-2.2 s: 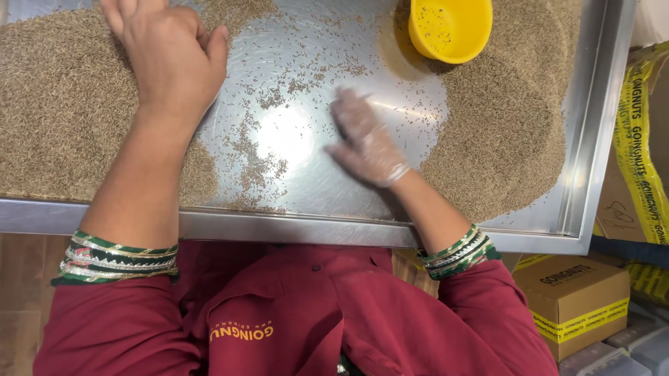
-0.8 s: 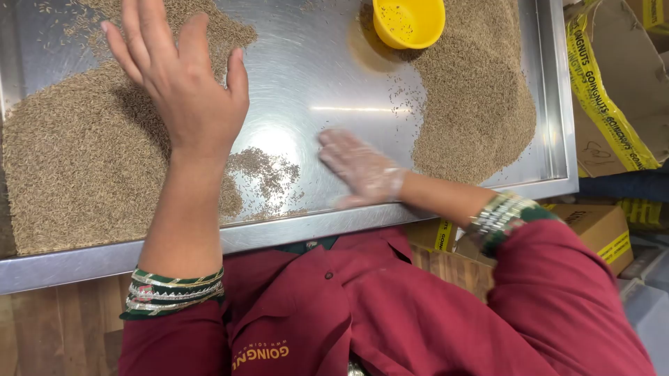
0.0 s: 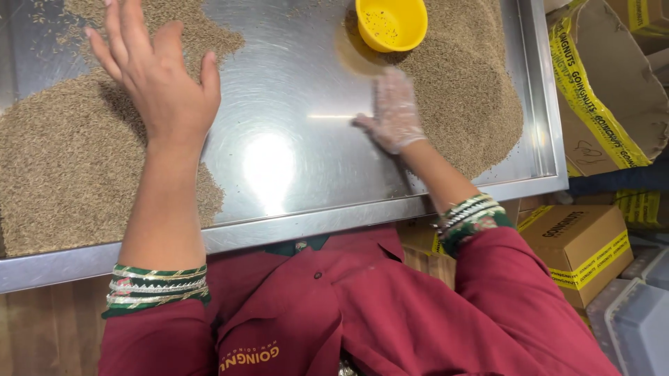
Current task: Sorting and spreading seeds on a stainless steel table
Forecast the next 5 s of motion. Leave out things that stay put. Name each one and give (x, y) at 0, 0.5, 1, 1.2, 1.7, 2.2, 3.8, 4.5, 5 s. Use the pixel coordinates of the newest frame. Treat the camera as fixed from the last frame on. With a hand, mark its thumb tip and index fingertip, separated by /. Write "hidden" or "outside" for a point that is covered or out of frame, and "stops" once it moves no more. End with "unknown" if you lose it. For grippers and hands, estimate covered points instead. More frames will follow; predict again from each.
handful of brown seeds: hidden (469, 109) (361, 94) (331, 100) (331, 100) (331, 100) (331, 100) (325, 105) (324, 100)
left hand: (215, 55)/(182, 34) (219, 62)/(189, 37) (220, 58)/(191, 23) (227, 59)/(196, 17) (339, 197)/(355, 157) (263, 148)/(234, 72) (220, 45)/(167, 12) (225, 46)/(176, 11) (227, 47)/(182, 8)
right hand: (349, 119)/(374, 76) (457, 117)/(452, 104) (374, 74)/(363, 67) (378, 69)/(369, 59) (377, 71)/(377, 52) (382, 67)/(372, 69) (314, 197)/(312, 200) (307, 179)/(306, 186) (306, 194)/(288, 197)

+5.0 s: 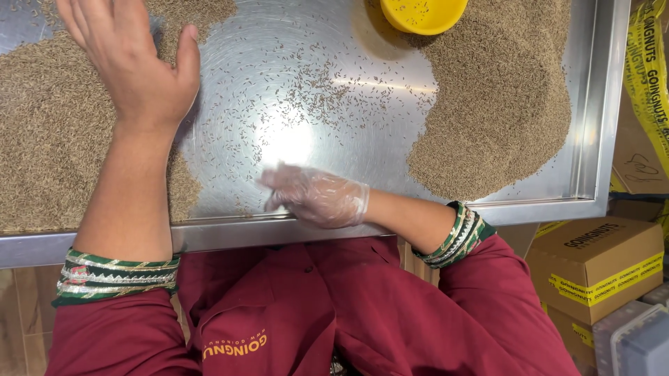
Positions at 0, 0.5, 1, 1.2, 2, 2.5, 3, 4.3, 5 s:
handful of brown seeds: (311, 97) (314, 95) (315, 94) (312, 99) (288, 110) (265, 113) (254, 110) (221, 180) hidden
right hand: (284, 198)/(261, 201) (288, 192)/(267, 190) (288, 202)/(262, 190) (297, 143)/(275, 127) (285, 174)/(268, 151) (281, 156)/(283, 92) (294, 118)/(318, 85) (276, 215)/(255, 150) (351, 114)/(390, 67)

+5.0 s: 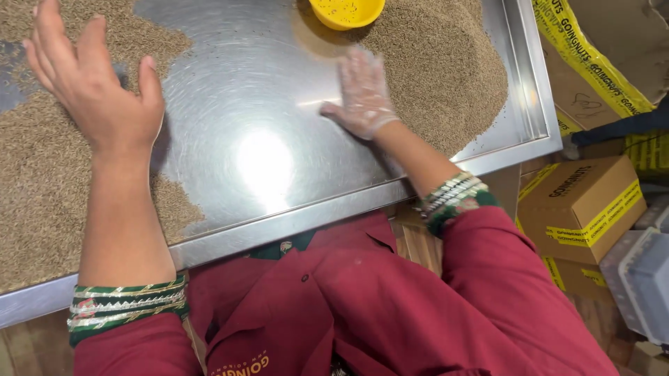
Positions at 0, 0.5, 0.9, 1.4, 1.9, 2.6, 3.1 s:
handful of brown seeds: hidden (441, 94) (353, 93) (268, 116) (276, 111) (292, 114) (292, 114)
left hand: (153, 60)/(107, 24) (156, 58)/(113, 23) (163, 65)/(115, 19) (166, 64)/(125, 37) (172, 65)/(134, 42) (273, 118)/(265, 128) (272, 121)/(268, 135)
right hand: (315, 107)/(337, 59) (420, 100)/(424, 69) (352, 85)/(346, 86) (318, 59)/(313, 68) (322, 68)/(308, 58) (321, 72)/(318, 70) (321, 70)/(318, 71)

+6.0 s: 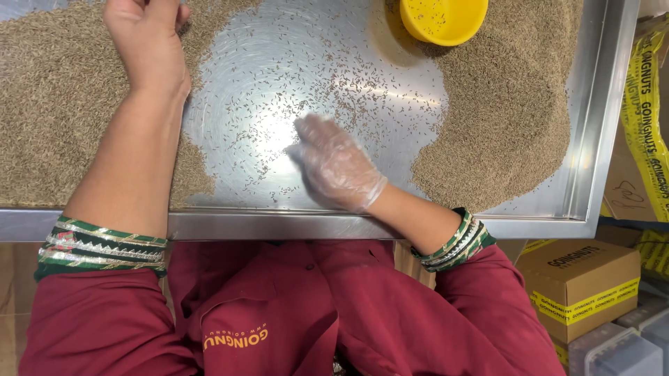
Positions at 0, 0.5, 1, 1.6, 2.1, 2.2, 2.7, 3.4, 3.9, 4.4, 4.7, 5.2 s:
handful of brown seeds: (308, 104) (314, 102) (318, 100) (314, 105) (300, 112) (294, 111) (287, 116) (273, 123) (261, 134) (239, 146) (299, 177) (299, 177)
left hand: outside outside outside outside outside outside outside outside outside outside outside (251, 30)/(249, 32)
right hand: (296, 160)/(288, 151) (382, 146)/(370, 138) (312, 165)/(316, 162) (296, 174)/(294, 154) (318, 123)/(333, 100) (311, 135)/(329, 74) (333, 96)/(367, 46) (309, 128)/(328, 67) (321, 62)/(348, 7) (282, 132)/(273, 90) (318, 26)/(316, 28) (319, 74)/(308, 79)

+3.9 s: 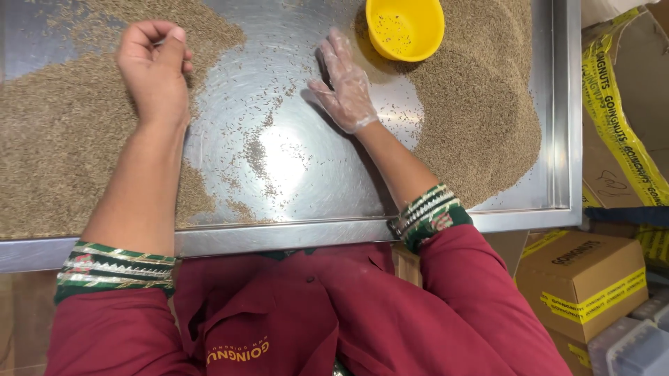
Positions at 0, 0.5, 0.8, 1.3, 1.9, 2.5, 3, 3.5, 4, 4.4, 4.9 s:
handful of brown seeds: (258, 148) (240, 151) (293, 170) (293, 170) (293, 170) (293, 170) (293, 170) (293, 170) (293, 170) (293, 170) (267, 176)
left hand: (182, 30)/(172, 31) (193, 35)/(185, 31) (196, 41)/(187, 37) (241, 65)/(240, 67) (290, 124)/(292, 124) (288, 124)/(286, 122) (395, 12)/outside (375, 239)/(367, 234) (348, 268)/(347, 246) (341, 253)/(338, 249) (328, 264)/(332, 258)
right hand: (304, 86)/(321, 38) (276, 146)/(265, 111) (297, 56)/(297, 58) (303, 95)/(294, 100) (321, 90)/(305, 83) (340, 110)/(327, 104) (319, 137)/(305, 129) (368, 107)/(357, 107) (371, 181)/(378, 179) (354, 192)/(352, 168) (258, 218)/(248, 147)

